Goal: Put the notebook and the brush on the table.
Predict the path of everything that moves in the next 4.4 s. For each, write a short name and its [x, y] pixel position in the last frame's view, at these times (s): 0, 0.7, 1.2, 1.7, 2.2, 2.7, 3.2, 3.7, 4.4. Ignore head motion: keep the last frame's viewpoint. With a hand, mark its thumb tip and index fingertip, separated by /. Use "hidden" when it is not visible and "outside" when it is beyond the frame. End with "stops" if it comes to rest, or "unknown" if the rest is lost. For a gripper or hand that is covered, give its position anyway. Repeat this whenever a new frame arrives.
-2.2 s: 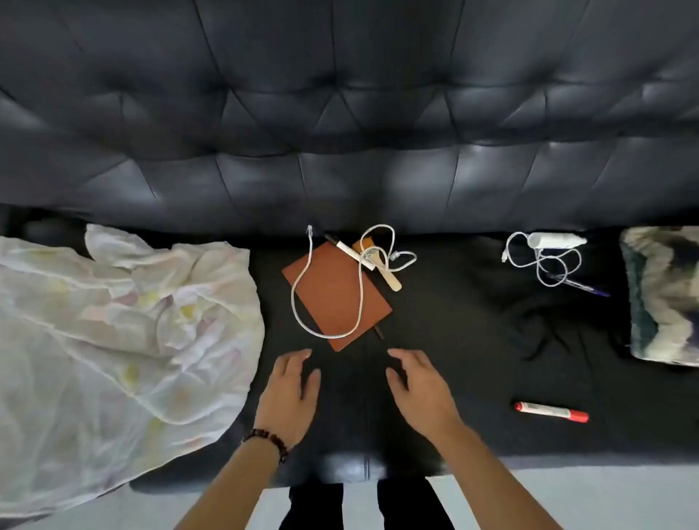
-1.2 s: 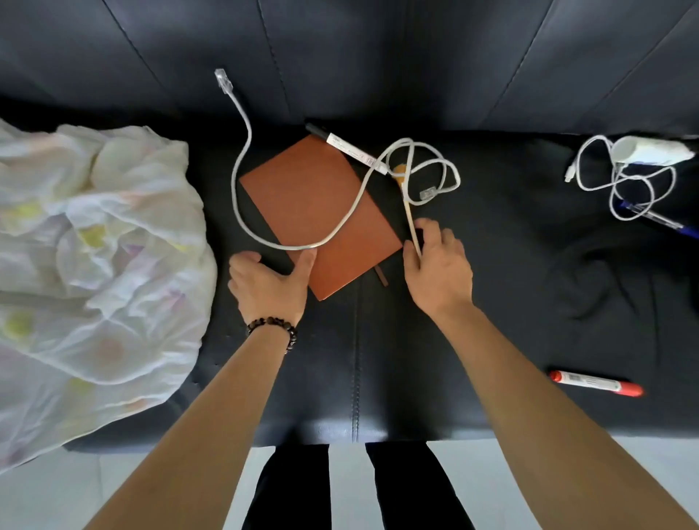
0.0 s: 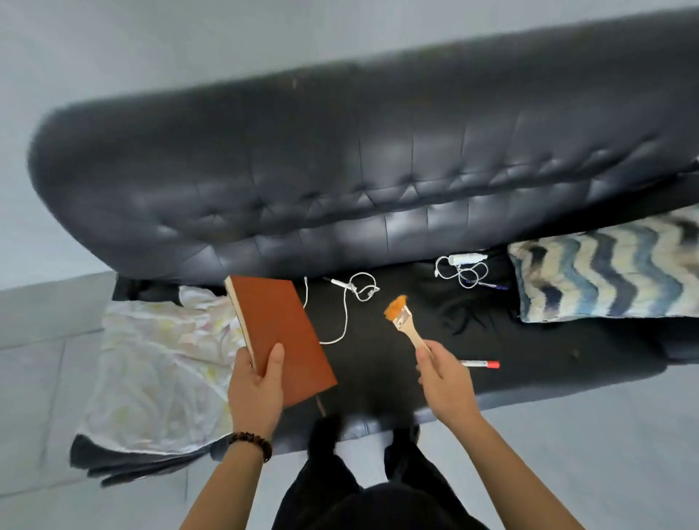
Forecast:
brown notebook: [281, 339] outside hidden hidden hidden hidden hidden hidden hidden
wooden paintbrush with orange bristles: [408, 328] outside hidden hidden hidden hidden hidden hidden hidden
left hand: [279, 344]/[273, 351] [519, 492]/[496, 462] outside unknown
right hand: [421, 347]/[414, 362] outside unknown

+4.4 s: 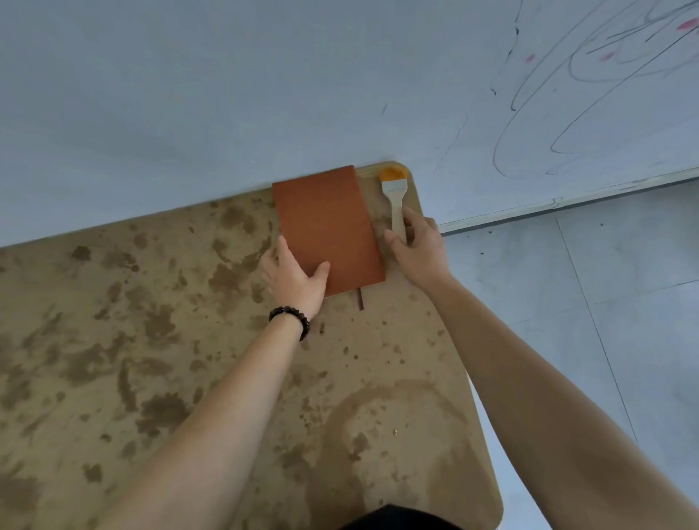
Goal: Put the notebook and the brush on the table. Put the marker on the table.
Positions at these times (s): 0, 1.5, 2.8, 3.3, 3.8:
wooden paintbrush with orange bristles: [395, 200] [382, 207] stops
left hand: [324, 260]/[276, 235] outside unknown
right hand: [389, 229]/[402, 210] outside unknown

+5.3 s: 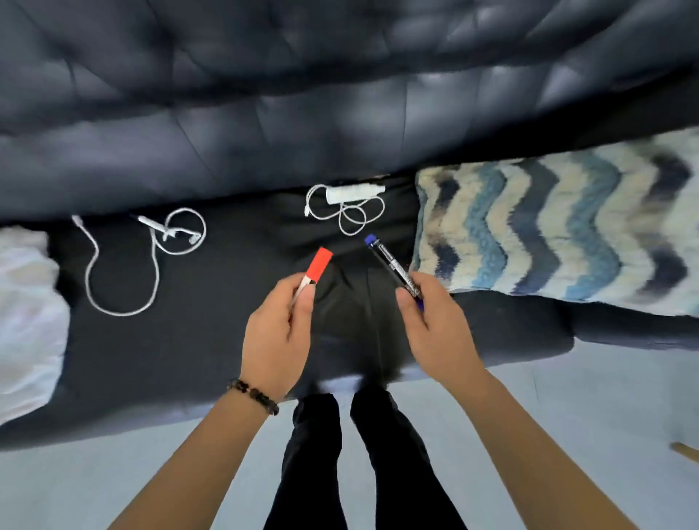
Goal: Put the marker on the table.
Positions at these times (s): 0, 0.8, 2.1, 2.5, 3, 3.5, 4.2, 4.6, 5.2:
red-capped white marker: [308, 280] hidden hidden hidden hidden outside outside outside outside
blue-capped dark marker: [394, 269] hidden hidden hidden hidden outside outside outside outside

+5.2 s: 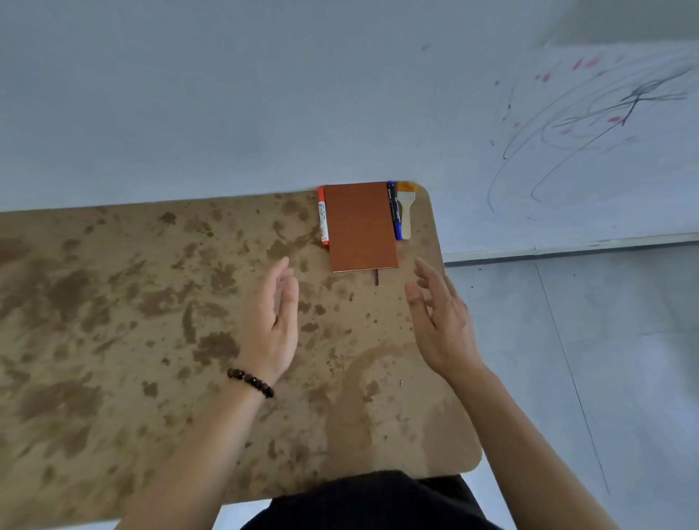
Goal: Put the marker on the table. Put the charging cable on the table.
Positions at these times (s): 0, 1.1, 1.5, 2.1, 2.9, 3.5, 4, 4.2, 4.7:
right hand: [413, 283]/[415, 258] outside unknown

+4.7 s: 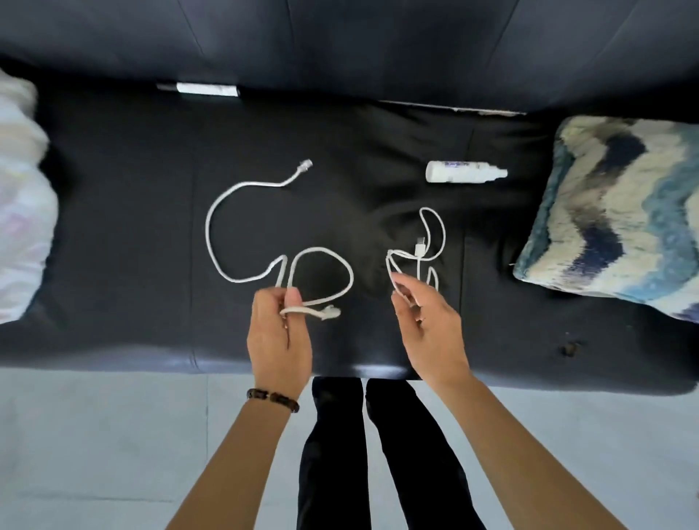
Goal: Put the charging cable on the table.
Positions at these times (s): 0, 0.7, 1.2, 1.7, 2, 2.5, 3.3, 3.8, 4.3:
thin white charging cable: [417, 258] hidden hidden hidden hidden hidden outside outside outside

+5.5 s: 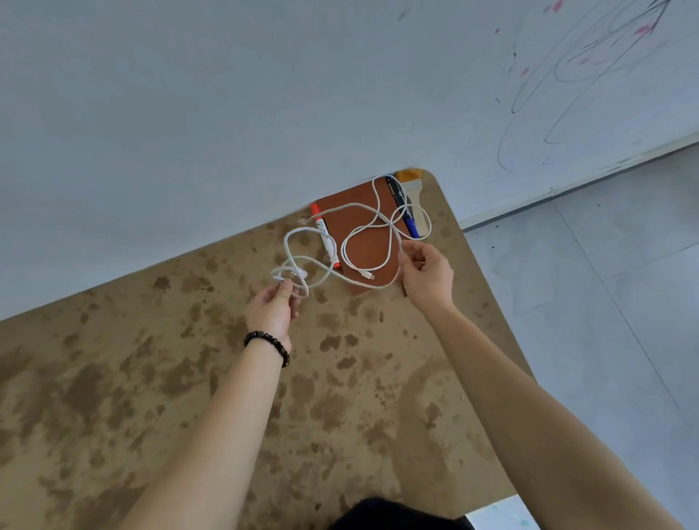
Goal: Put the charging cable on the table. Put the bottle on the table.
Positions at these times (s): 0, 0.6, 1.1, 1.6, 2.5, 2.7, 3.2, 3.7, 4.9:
thick white network cable: [309, 260] [318, 274] [318, 274] hidden hidden hidden hidden hidden hidden
left hand: [290, 283]/[294, 285] [269, 343]/[261, 325] outside unknown
right hand: [402, 252]/[400, 244] [405, 310]/[398, 298] outside outside unknown

